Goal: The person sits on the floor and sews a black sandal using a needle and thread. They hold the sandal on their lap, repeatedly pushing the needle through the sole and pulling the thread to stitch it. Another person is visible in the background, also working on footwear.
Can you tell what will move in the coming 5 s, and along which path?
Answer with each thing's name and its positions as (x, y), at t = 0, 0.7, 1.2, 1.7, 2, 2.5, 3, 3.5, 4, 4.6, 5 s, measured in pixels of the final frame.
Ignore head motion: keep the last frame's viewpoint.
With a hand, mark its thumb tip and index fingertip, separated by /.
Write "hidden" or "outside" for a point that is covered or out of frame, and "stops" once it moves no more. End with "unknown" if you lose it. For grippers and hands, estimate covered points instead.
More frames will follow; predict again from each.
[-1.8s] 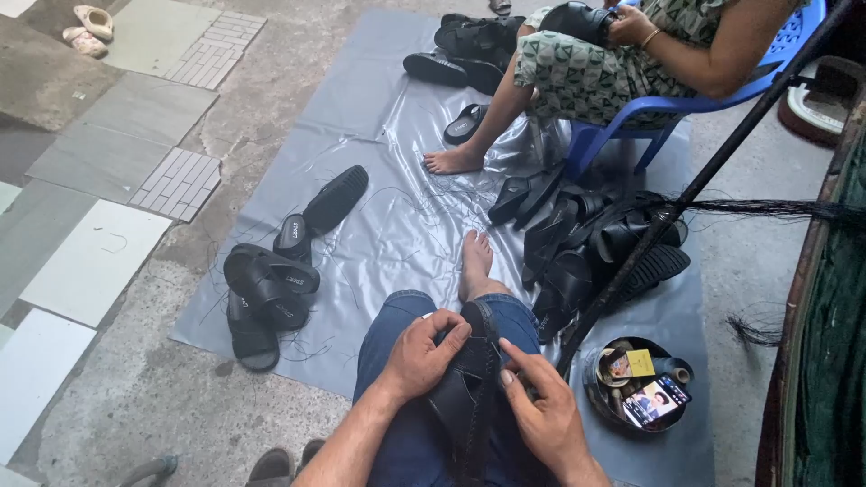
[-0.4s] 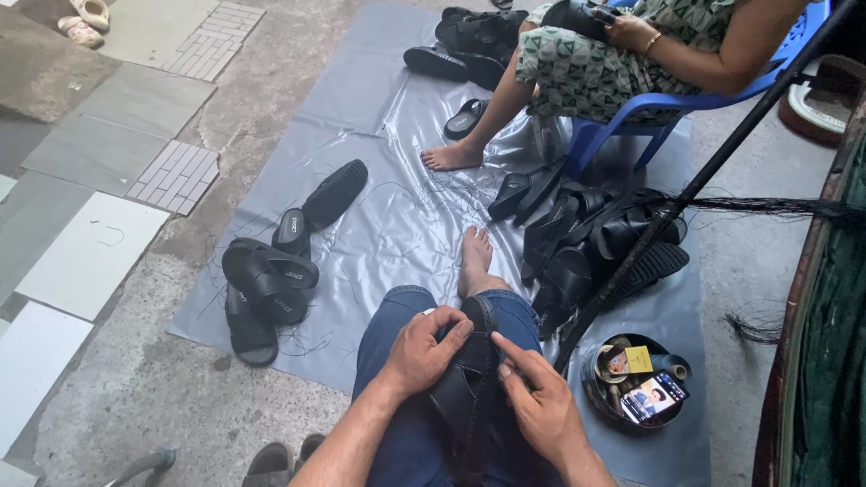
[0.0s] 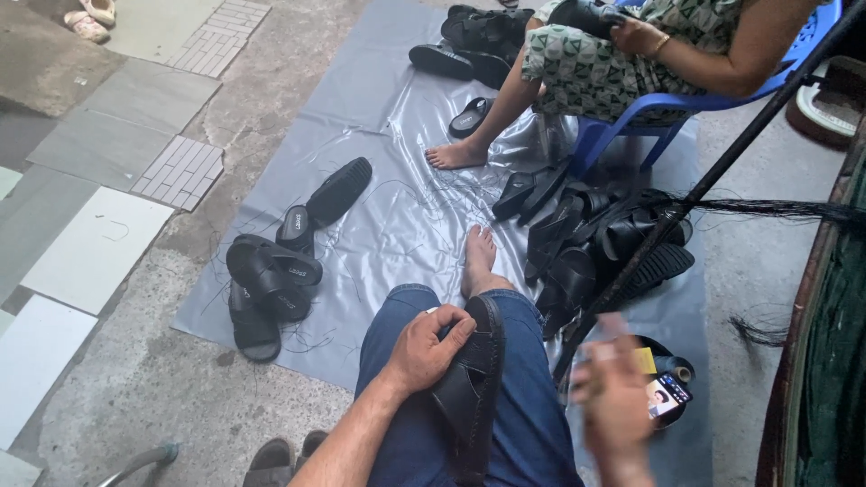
wooden-handled stitching awl: (590, 371) (527, 374) (794, 400) (534, 357) (536, 372) (529, 398) (587, 355) (527, 354) (665, 355) (565, 391) (527, 380)
left hand: (472, 321)/(471, 331) (474, 323)/(472, 333) (472, 344)/(473, 320) (436, 314)/(440, 324) (484, 369)/(477, 307) (493, 369)/(482, 319) stops
right hand: (595, 348)/(608, 317) (520, 369)/(528, 321) (856, 382)/outside (516, 354)/(509, 337) (515, 372)/(508, 361) (511, 394)/(498, 385) (567, 344)/(569, 319) (495, 346)/(503, 326) (658, 355)/(683, 317) (543, 383)/(539, 352) (511, 375)/(506, 351)

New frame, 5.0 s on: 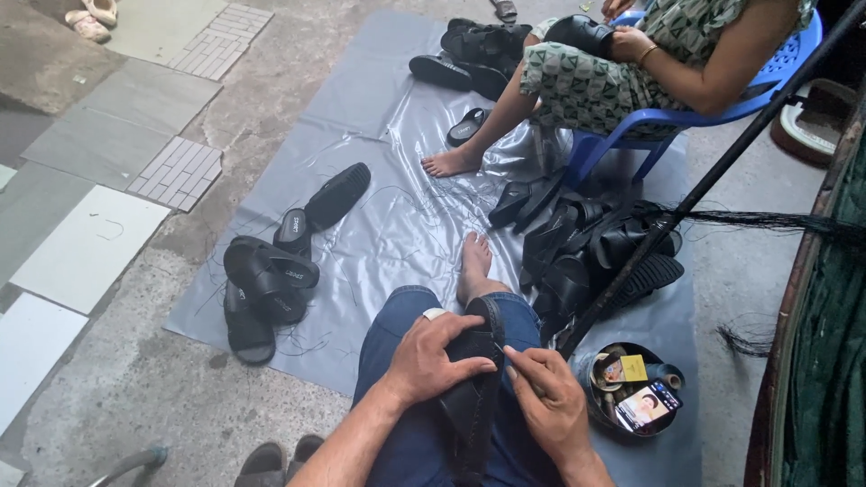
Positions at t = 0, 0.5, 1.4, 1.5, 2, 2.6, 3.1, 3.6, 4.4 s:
black cross-strap sandal: (474, 387) (472, 387) (469, 383) (468, 381) (468, 381) (503, 381) (524, 374) (478, 324) (531, 296)
wooden-handled stitching awl: (528, 377) (525, 376) (615, 394) (573, 374) (540, 378) (586, 362) (578, 396) (529, 380) (576, 414)
left hand: (492, 367)/(481, 321) (492, 366)/(482, 322) (449, 333)/(453, 333) (440, 324)/(434, 327) (409, 344)/(410, 351) (525, 400)/(511, 358) (524, 398)/(535, 415) (441, 363)/(438, 325) (526, 392)/(520, 382)
right hand: (512, 373)/(508, 348) (510, 370)/(505, 348) (600, 387)/(607, 363) (557, 371)/(558, 344) (520, 377)/(512, 364) (609, 344)/(583, 338) (585, 403)/(554, 375) (501, 375)/(509, 339) (544, 409)/(576, 357)

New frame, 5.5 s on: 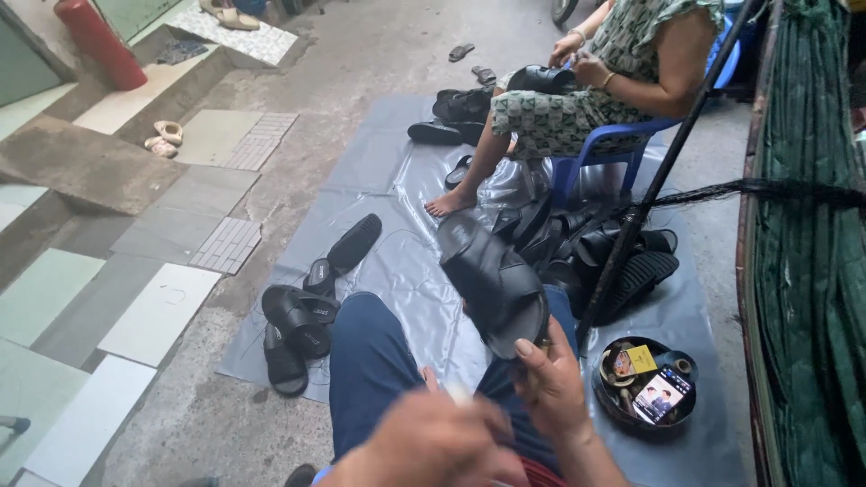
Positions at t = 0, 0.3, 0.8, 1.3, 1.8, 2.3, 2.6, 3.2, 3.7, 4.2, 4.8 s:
black cross-strap sandal: (494, 284) (498, 358) (442, 330) (443, 314) (440, 324) (440, 329) stops
wooden-handled stitching awl: (528, 351) (530, 352) (494, 322) (456, 331) (493, 309) (482, 312) (476, 312) (501, 284) (492, 276) (463, 310) (465, 312)
left hand: (505, 461)/(507, 453) (483, 397)/(483, 375) (441, 304)/(436, 291) (443, 293)/(444, 267) (428, 279)/(434, 283) (443, 304)/(438, 270) stops
right hand: (519, 344)/(524, 311) (510, 345)/(500, 331) (475, 326)/(469, 318) (430, 342)/(426, 336) (468, 309)/(475, 301) (470, 311)/(464, 306) (470, 315)/(461, 319) (482, 283)/(489, 268) (480, 277)/(489, 253) (462, 314)/(454, 290) (465, 316)/(455, 289)

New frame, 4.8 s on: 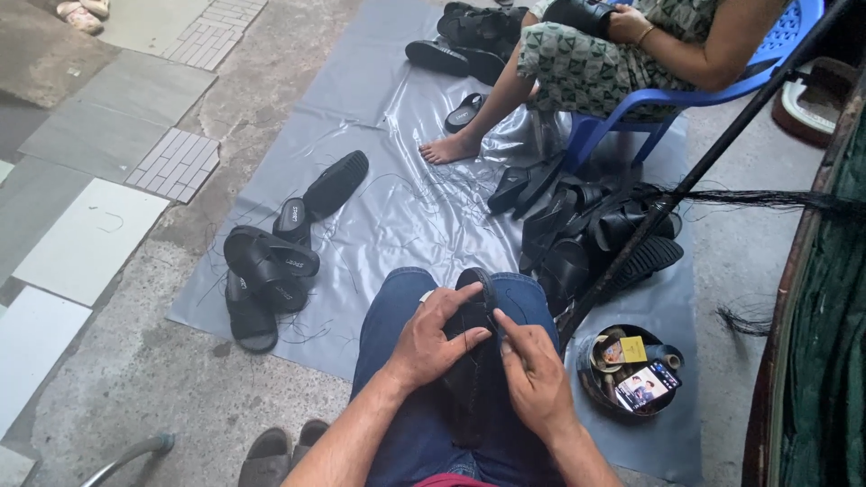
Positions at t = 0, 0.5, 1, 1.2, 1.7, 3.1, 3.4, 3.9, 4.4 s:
wooden-handled stitching awl: (509, 344) (524, 346) (744, 383) (656, 360) (527, 335) (549, 341) (547, 330) (545, 324) (508, 346)
left hand: (485, 333)/(480, 285) (485, 334)/(480, 286) (474, 314)/(478, 290) (450, 286)/(459, 282) (299, 297)/(291, 281) (481, 338)/(470, 299) stops
right hand: (507, 347)/(498, 312) (533, 337)/(530, 303) (798, 344)/(833, 341) (650, 331)/(679, 311) (511, 338)/(506, 319) (530, 338)/(514, 334) (521, 315)/(534, 286) (531, 321)/(539, 286) (501, 353)/(501, 317)

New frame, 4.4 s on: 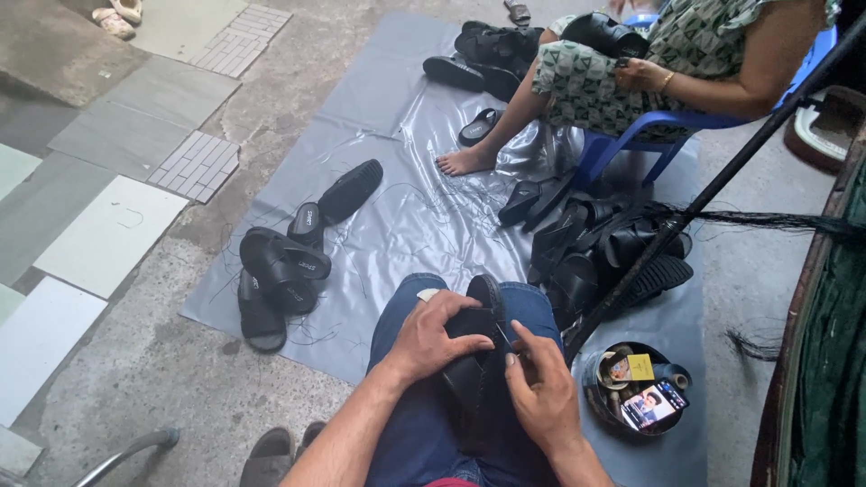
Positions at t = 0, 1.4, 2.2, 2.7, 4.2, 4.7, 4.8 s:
black cross-strap sandal: (476, 365) (467, 361) (505, 313) (474, 302) (587, 341) (604, 357) (589, 346)
wooden-handled stitching awl: (518, 352) (636, 382) (567, 286) (527, 406) hidden hidden hidden
left hand: (491, 344)/(480, 307) (411, 301)/(411, 302) (486, 335)/(493, 300) (484, 401)/(454, 330) (497, 422)/(482, 352) (518, 445)/(515, 363) (502, 437)/(507, 381)
right hand: (512, 359)/(513, 323) (642, 352)/(648, 332) (538, 285)/(550, 257) (490, 404)/(540, 351) (546, 459)/(573, 406) (520, 466)/(586, 411) (521, 464)/(573, 408)

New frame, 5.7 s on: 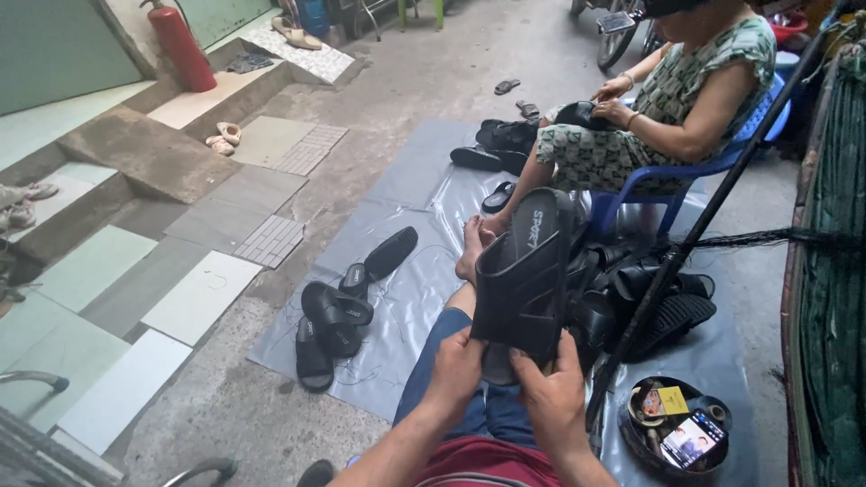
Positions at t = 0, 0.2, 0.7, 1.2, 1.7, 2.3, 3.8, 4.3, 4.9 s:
black cross-strap sandal: (522, 284) (524, 292) (523, 297) (521, 301) (518, 306) (518, 312) (503, 318) (511, 328) (499, 340)
left hand: (483, 329)/(495, 348) (493, 355)/(498, 338) (488, 354)/(483, 317) (497, 342)/(490, 328) (471, 322)/(474, 319) (378, 312)/(384, 310) (459, 361)/(464, 350) (455, 377)/(472, 352) (503, 341)/(495, 340)
right hand: (515, 351)/(528, 334) (517, 345)/(528, 334) (522, 343)/(527, 330) (518, 351)/(523, 335) (522, 350)/(525, 335) (525, 357)/(527, 342) (506, 368)/(509, 352) (531, 361)/(530, 353) (545, 337)/(535, 331)

